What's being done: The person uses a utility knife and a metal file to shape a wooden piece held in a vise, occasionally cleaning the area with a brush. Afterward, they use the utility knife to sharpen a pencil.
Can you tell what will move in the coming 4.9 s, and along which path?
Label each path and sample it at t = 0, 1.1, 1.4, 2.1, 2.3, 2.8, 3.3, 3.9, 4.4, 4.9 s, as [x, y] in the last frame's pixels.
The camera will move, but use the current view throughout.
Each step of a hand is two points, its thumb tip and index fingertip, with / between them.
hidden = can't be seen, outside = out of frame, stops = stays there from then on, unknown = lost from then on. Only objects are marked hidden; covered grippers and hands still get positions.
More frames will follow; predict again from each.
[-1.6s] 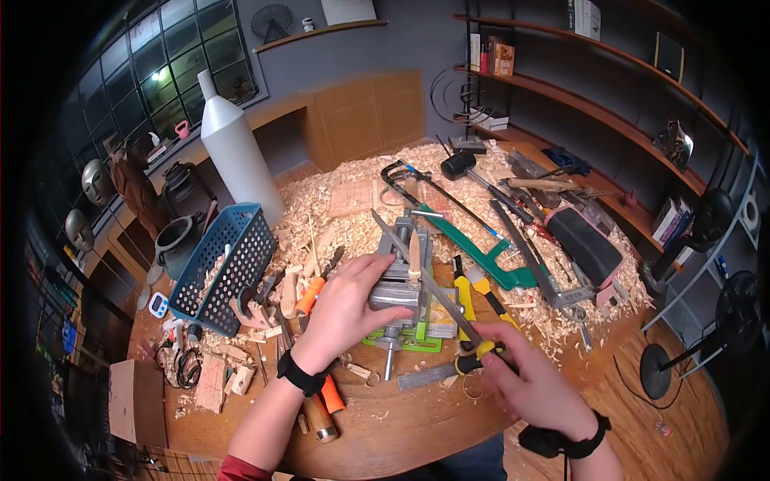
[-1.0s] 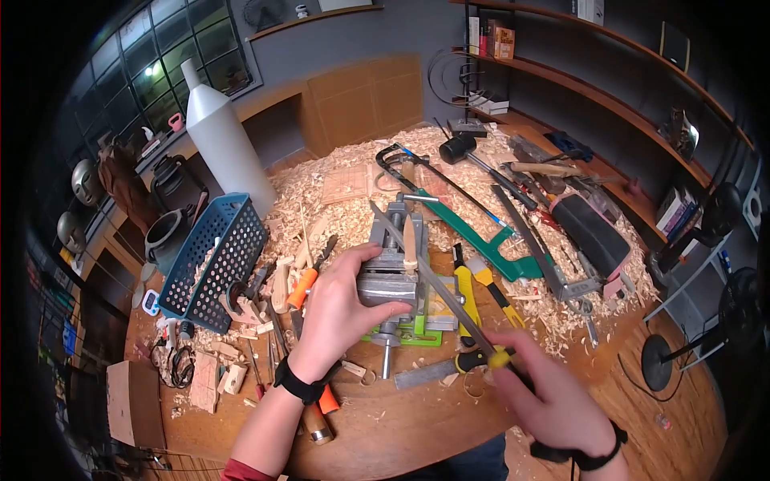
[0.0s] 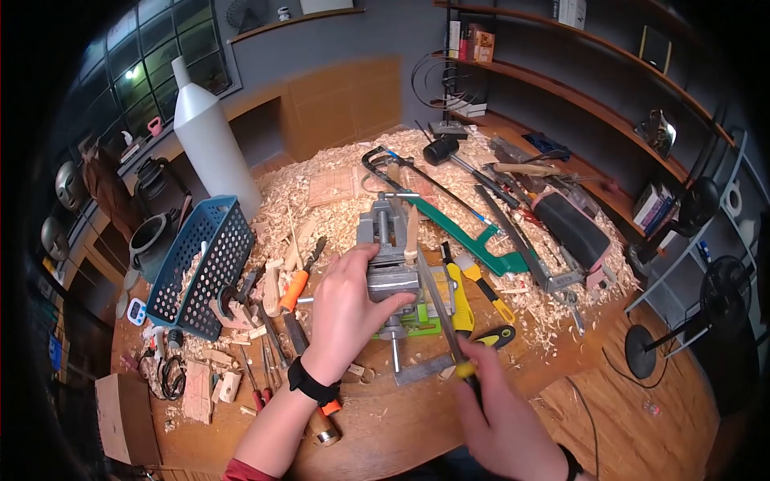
long metal file with yellow-black handle: [445, 322] [470, 284] [480, 290] [453, 257] [465, 264] [459, 271] [454, 246] [464, 276] [435, 246] [429, 260]
gray metal vise with green base: [395, 272] [411, 259] [411, 257] [404, 257] [399, 261] [403, 269] [400, 266] [396, 263] [391, 267] [392, 269]
left hand: [405, 299]/[375, 250] [416, 278]/[391, 241] [415, 280]/[394, 242] [416, 276]/[390, 240] [412, 281]/[383, 243] [416, 302]/[403, 228] [425, 285]/[390, 225] [430, 281]/[388, 224] [433, 280]/[390, 225] [422, 279]/[389, 224]
right hand: [459, 389]/[469, 345] [493, 334]/[488, 304] [501, 346]/[496, 315] [476, 317]/[474, 289] [486, 330]/[484, 305] [493, 342]/[487, 314] [507, 305]/[492, 282] [500, 343]/[495, 307] [461, 326]/[462, 289] [430, 333]/[442, 291]

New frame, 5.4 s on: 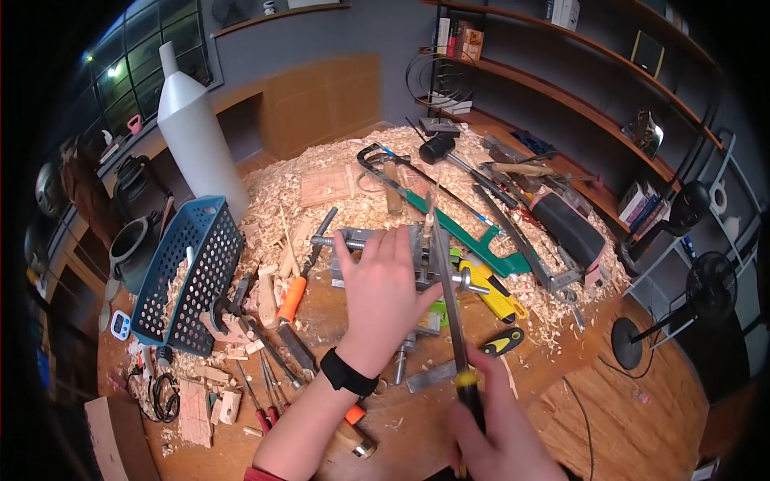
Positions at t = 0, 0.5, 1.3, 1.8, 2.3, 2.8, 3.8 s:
long metal file with yellow-black handle: [454, 322] [441, 309] [517, 260] [508, 263] stops
left hand: [445, 285]/[400, 229] [444, 285]/[403, 230] [371, 313]/[356, 313] [337, 330]/[318, 323] [250, 277]/[294, 243] [135, 275]/[196, 192] [328, 213]/[333, 233]
right hand: [449, 395]/[465, 345] [431, 386]/[455, 331] [551, 325]/[555, 292] [548, 330]/[548, 299] [261, 292]/[254, 226] [295, 297]/[294, 219] [471, 295]/[474, 293]

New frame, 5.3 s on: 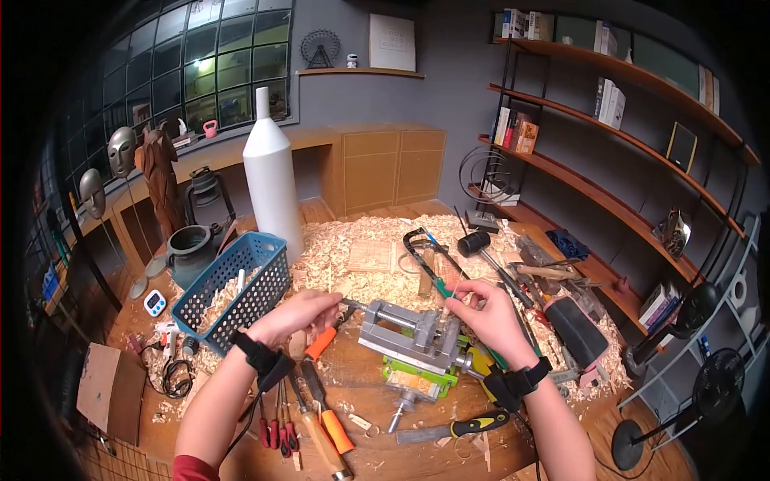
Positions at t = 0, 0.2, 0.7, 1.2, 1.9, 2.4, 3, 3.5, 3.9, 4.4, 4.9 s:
small carved wooden sword: [448, 307] [447, 307] [390, 337] [272, 336] [254, 325] [270, 321] [307, 343] [322, 355] [324, 353] [320, 353] [318, 361]
small yellow and black brush: hidden hidden hidden hidden hidden hidden hidden [506, 399] [506, 399] [502, 395] [484, 361]
left hand: [340, 293]/[332, 321] [357, 282]/[343, 298] [358, 346]/[361, 322] [264, 365]/[260, 365] [238, 345]/[238, 343] [259, 344]/[260, 341] [298, 357]/[299, 354] [301, 369]/[302, 367] [303, 372]/[302, 370] stops
right hand: [448, 305]/[449, 292] [449, 305]/[449, 295] [401, 317]/[397, 307] [358, 393]/[360, 372] [490, 355]/[487, 344] [513, 391]/[514, 386] [519, 400]/[519, 400] [542, 402]/[542, 402] [514, 405]/[522, 403] [529, 413]/[533, 407] [501, 363]/[504, 368]

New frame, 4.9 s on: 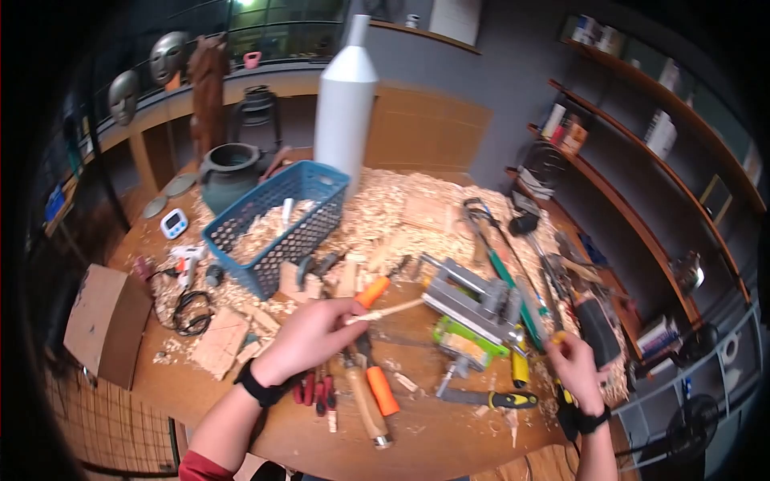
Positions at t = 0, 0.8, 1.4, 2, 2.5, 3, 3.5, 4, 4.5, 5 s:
small yellow and black brush: [557, 337] [414, 337] [424, 328] [409, 335] [409, 338] [410, 341] [418, 341] [430, 338] [426, 336] [419, 339]
right hand: [548, 344]/[549, 349] [458, 347]/[444, 360] [446, 351]/[440, 355] [436, 362]/[428, 364] [433, 364]/[428, 367] [424, 373]/[425, 376] [425, 379]/[426, 378] [436, 369]/[435, 371] [429, 369]/[430, 374] [421, 377]/[424, 380]

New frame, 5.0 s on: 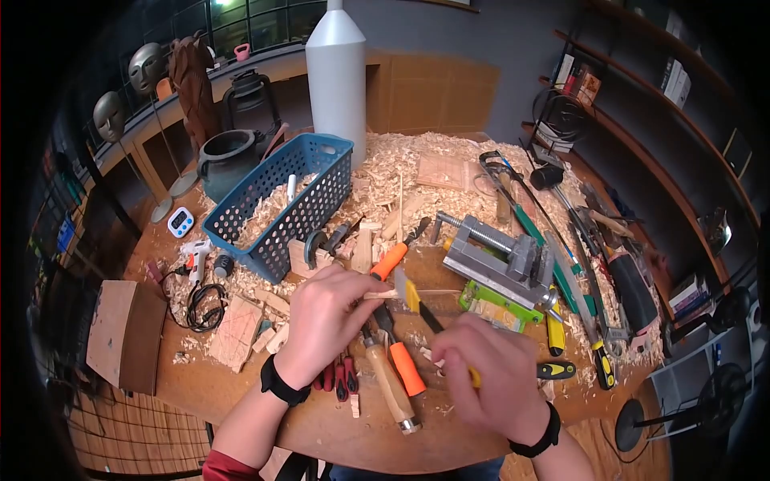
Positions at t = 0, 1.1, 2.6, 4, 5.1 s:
small carved wooden sword: [411, 293] [410, 276] [409, 261] [410, 265] [426, 287]
small yellow and black brush: [428, 317] [442, 303] [420, 332] [421, 337] [440, 352]
left hand: [374, 301]/[378, 290] [374, 289]/[373, 275] [370, 278]/[372, 295] [369, 283]/[374, 296] [380, 297]/[397, 296]
right hand: [442, 358]/[446, 361] [459, 347]/[457, 349] [434, 385]/[433, 375] [442, 393]/[433, 381] [449, 399]/[443, 385]

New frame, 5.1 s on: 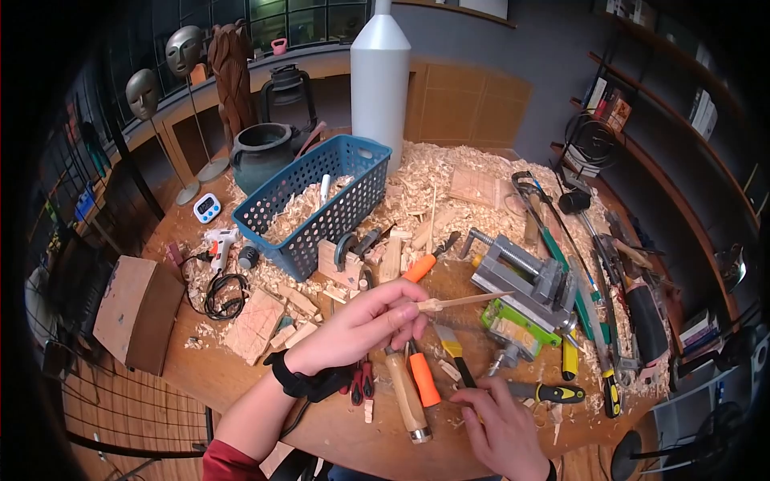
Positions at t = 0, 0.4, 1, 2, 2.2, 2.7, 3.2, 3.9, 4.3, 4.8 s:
small carved wooden sword: [457, 302] [435, 265] [420, 283] [432, 355] [436, 367] [448, 393] [483, 307] [540, 357] [567, 387] [540, 394]
small yellow and black brush: [462, 367] [464, 370] [471, 368] [485, 370] [484, 371] [480, 378] [473, 387] [526, 406] stops
left hand: [411, 307]/[427, 308] [406, 293]/[421, 309] [394, 295]/[417, 311] [422, 341]/[440, 337] [423, 343]/[441, 334] [427, 353]/[444, 342] [439, 329]/[449, 334] [507, 390]/[500, 376] [528, 419]/[525, 407] [502, 416]/[498, 409]
right hand: [464, 413]/[460, 399] [474, 410]/[464, 397] [487, 407]/[477, 392] [503, 409]/[490, 399] [503, 411]/[490, 401] [497, 414]/[484, 404] [484, 413]/[482, 394] [534, 388]/[543, 356] [554, 395]/[543, 380] [543, 393]/[528, 388]

